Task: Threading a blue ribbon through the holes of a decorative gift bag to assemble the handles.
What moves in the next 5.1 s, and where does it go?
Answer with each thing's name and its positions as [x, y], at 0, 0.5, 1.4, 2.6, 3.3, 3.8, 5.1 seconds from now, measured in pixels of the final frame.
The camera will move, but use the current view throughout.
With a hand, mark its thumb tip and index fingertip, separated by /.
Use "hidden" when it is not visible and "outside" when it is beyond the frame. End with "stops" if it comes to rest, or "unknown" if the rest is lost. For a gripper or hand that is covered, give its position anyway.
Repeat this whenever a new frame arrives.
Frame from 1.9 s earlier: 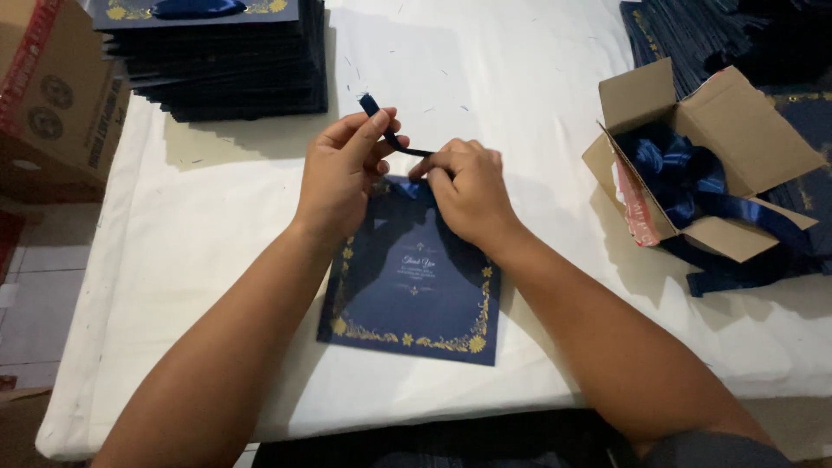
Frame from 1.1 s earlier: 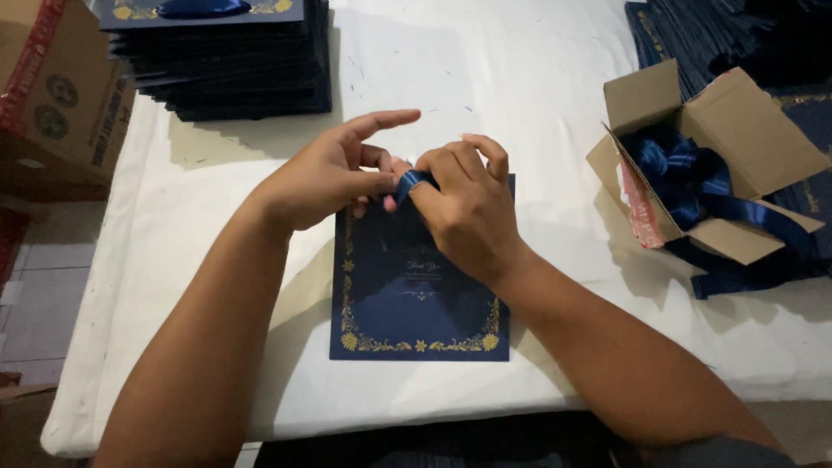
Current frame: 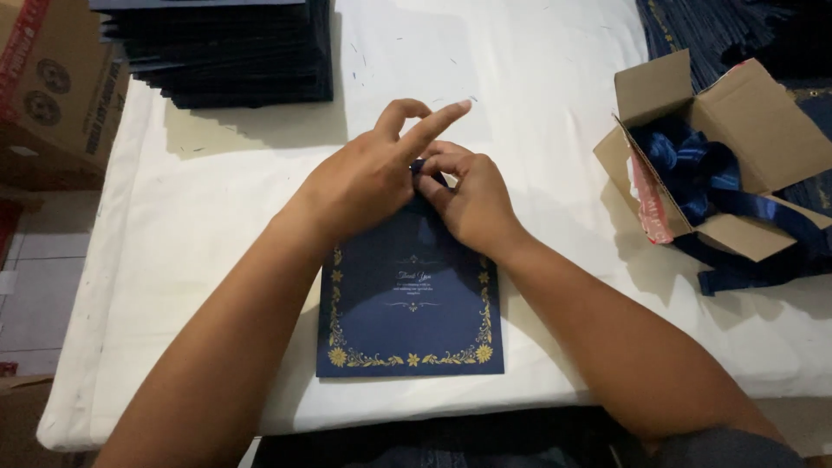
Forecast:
navy gift bag with gold border: [411, 278] [410, 269] [412, 265] [413, 265] [419, 258] [420, 260] [426, 264]
blue satin ribbon: [419, 168] [415, 164] [416, 165] [421, 155] [427, 152] [432, 158] [427, 149]
left hand: [394, 166]/[458, 109] [396, 173]/[453, 106] [411, 173]/[448, 95] [415, 150]/[399, 70] [418, 141]/[414, 76] [428, 152]/[432, 146] [418, 134]/[425, 138]
right hand: [422, 179]/[418, 191] [422, 169]/[429, 183] [431, 164]/[428, 172] [428, 147]/[435, 155] [437, 154]/[452, 156] [440, 151]/[438, 150] [436, 154]/[428, 156]

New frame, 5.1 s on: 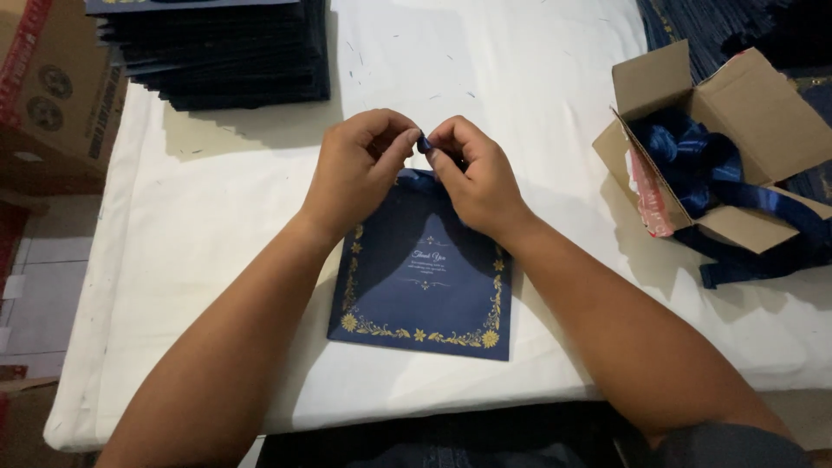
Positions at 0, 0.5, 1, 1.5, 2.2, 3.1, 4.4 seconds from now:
navy gift bag with gold border: [425, 261] [430, 267] [420, 278] stops
blue satin ribbon: [424, 146] [429, 133] [441, 145] [437, 154] [448, 142] [440, 152] [436, 145]
left hand: [413, 130]/[422, 134] [429, 168]/[438, 112] [430, 162]/[439, 157] [431, 162]/[440, 157] [434, 162]/[443, 159] [437, 165]/[446, 169] [434, 149]/[440, 144]
right hand: [433, 150]/[425, 153] [427, 138]/[429, 138] [420, 155]/[429, 143] [438, 137]/[439, 147] [433, 147]/[435, 135] [450, 130]/[450, 126] [442, 135]/[441, 117]

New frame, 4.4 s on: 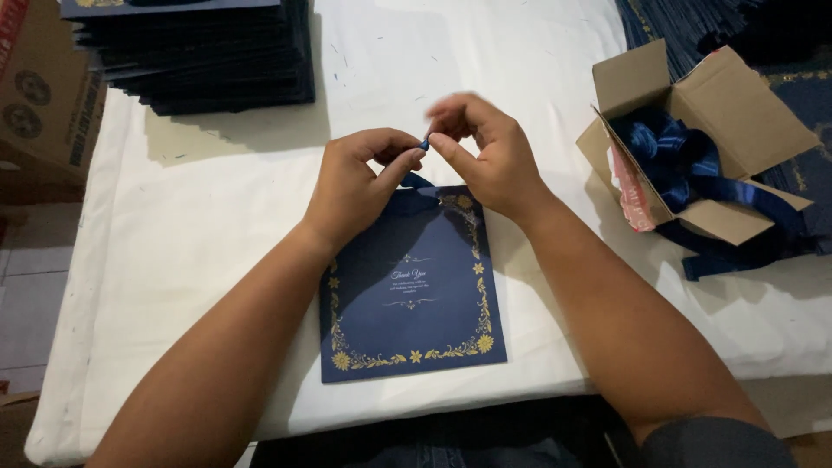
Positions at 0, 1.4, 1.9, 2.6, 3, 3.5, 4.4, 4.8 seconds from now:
navy gift bag with gold border: [410, 278] [412, 279] [440, 274] [549, 351] [548, 357] [536, 325] [503, 175] [448, 219]
blue satin ribbon: [422, 147] [413, 154] [460, 104] [540, 417] [535, 419] [522, 375] [412, 85] hidden
left hand: [421, 151]/[427, 146] [423, 160]/[426, 136] [384, 193]/[385, 177] [475, 421]/[463, 412] [483, 432]/[480, 417] [444, 400]/[450, 405] [319, 123]/[343, 125] [430, 196]/[419, 136]
right hand: [428, 136]/[426, 119] [430, 148]/[430, 144] [510, 23]/[503, 23] outside/[503, 369] [553, 446]/[531, 318] [548, 432]/[573, 360] [494, 284]/[509, 209] [424, 354]/[412, 240]

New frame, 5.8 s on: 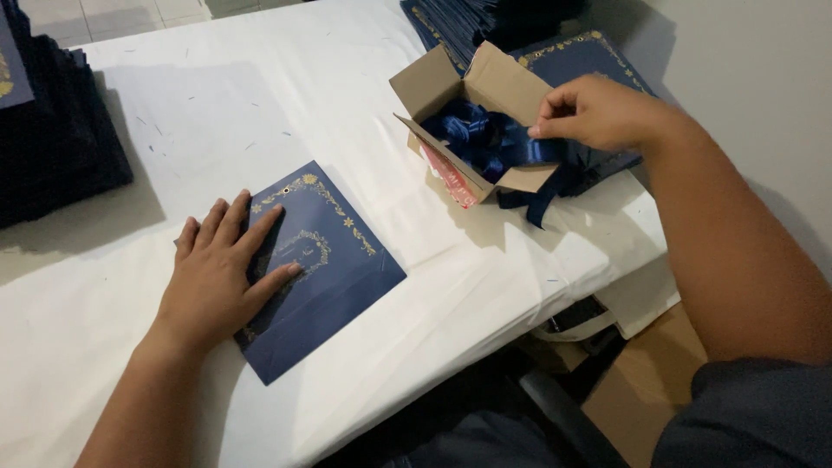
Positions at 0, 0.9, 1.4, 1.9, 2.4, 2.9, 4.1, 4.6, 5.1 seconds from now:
blue satin ribbon: [539, 151] [557, 126] [586, 90] [225, 314] [339, 246] [467, 280] [363, 306] stops
left hand: [297, 270]/[279, 207] [295, 267]/[278, 207] [294, 265]/[276, 206] [240, 347]/[195, 210] [187, 233]/[158, 279] [242, 239]/[242, 243] [230, 231]/[231, 199] [248, 230]/[248, 230] [253, 234]/[250, 217]
right hand: [533, 133]/[542, 139] [565, 110]/[559, 105] [560, 23]/[558, 15] [260, 295]/[264, 289] [455, 238]/[458, 240] [544, 216]/[516, 192] [266, 229]/[263, 226] [260, 226]/[253, 225] [263, 227]/[266, 237]

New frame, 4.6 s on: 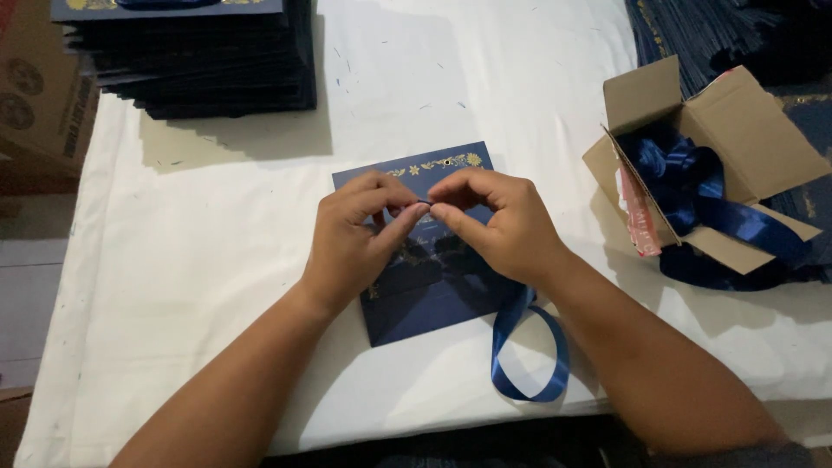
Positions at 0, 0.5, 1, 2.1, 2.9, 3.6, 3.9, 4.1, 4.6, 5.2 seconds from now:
navy gift bag with gold border: [426, 243] [426, 243] [426, 243] [426, 243] [426, 243] [426, 243] [426, 243] [432, 239] [431, 266] [435, 300]
blue satin ribbon: [508, 322] [510, 320] [510, 317] [512, 316] [504, 324] [484, 314] [482, 313] [484, 314] [498, 314] [514, 328]
left hand: [423, 203]/[423, 202] [426, 209]/[428, 190] [419, 212]/[428, 202] [416, 225]/[422, 216] [421, 214]/[425, 194] [415, 217]/[424, 220] [424, 196]/[430, 202] [422, 156]/[416, 146] [434, 197]/[422, 171] [410, 189]/[439, 198]
right hand: [436, 203]/[429, 199] [437, 204]/[433, 213] [437, 210]/[436, 211] [438, 217]/[427, 217] [436, 197]/[433, 203] [432, 214]/[430, 213] [437, 205]/[441, 207] [447, 191]/[447, 192] [461, 182]/[469, 181] [449, 200]/[457, 208]

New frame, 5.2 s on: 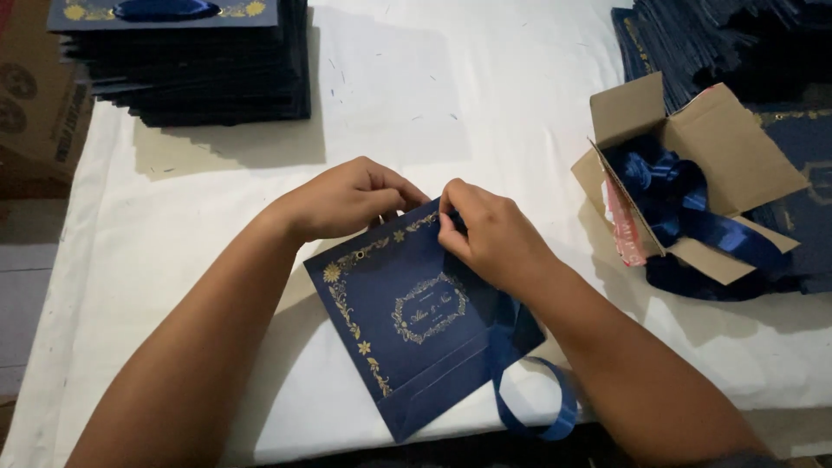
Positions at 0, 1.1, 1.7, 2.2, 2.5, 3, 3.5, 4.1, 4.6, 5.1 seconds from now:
navy gift bag with gold border: [426, 309] [437, 316] [441, 324] [435, 318] [433, 319] [435, 322] [441, 325] stops
blue satin ribbon: [503, 338] [510, 337] [509, 334] [472, 284] [454, 197] [363, 136] [458, 145] [439, 228] [416, 215] [413, 215]
left hand: [402, 199]/[431, 208] [435, 230]/[439, 220] [421, 213]/[440, 183] [390, 152]/[386, 118] [463, 221]/[455, 206] [309, 55]/[330, 60] [423, 210]/[408, 188] [420, 216]/[415, 225] [409, 217]/[406, 198] [408, 220]/[408, 215]
right hand: [440, 210]/[448, 218] [446, 221]/[452, 228] [434, 252]/[446, 211] [462, 257]/[468, 223] [480, 176]/[466, 166] [419, 214]/[420, 151] [475, 199]/[473, 140] [415, 237]/[418, 202] [426, 213]/[422, 220] [422, 219]/[423, 225]

